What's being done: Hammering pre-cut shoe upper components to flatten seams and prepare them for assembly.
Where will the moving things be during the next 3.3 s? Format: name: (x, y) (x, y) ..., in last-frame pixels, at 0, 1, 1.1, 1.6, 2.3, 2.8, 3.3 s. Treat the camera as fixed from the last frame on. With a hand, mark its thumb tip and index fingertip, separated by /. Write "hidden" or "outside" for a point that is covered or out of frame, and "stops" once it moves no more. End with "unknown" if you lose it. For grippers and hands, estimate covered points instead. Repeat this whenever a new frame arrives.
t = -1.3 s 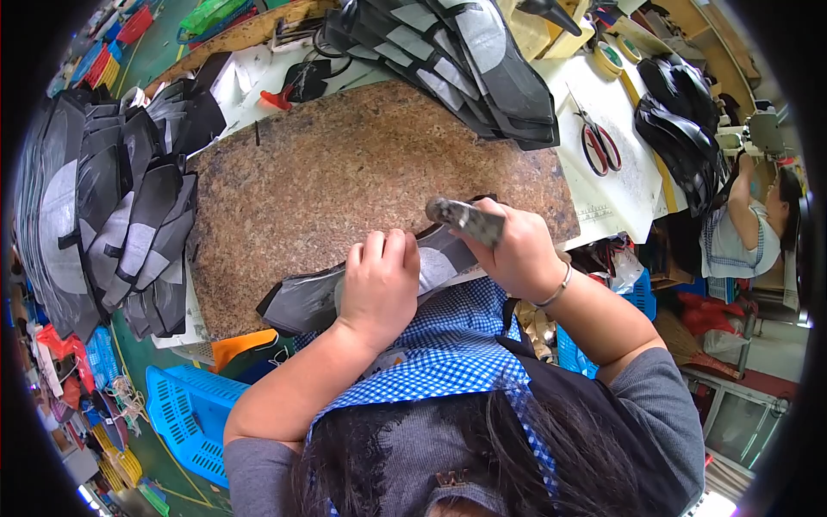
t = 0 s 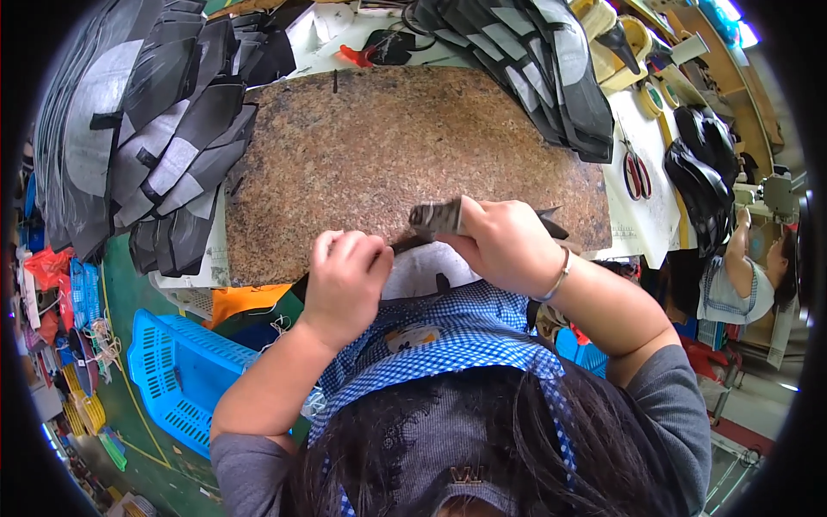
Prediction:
metal hammer: (442, 217) (487, 210) (464, 232) (457, 240) (437, 219) (433, 233) (529, 200)
black and grey shoe upper piece: (426, 268) (466, 251) (463, 257) (459, 263) (454, 263) (459, 252) (471, 247)
left hand: (386, 268)/(391, 257) (410, 256)/(416, 239) (412, 259)/(420, 243) (407, 258)/(411, 243) (402, 263)/(392, 251) (403, 282)/(396, 268) (402, 274)/(390, 233)
right hand: (447, 241)/(461, 227) (484, 234)/(497, 215) (473, 238)/(490, 220) (462, 248)/(478, 229) (443, 249)/(457, 229) (442, 251)/(453, 232) (535, 216)/(538, 194)

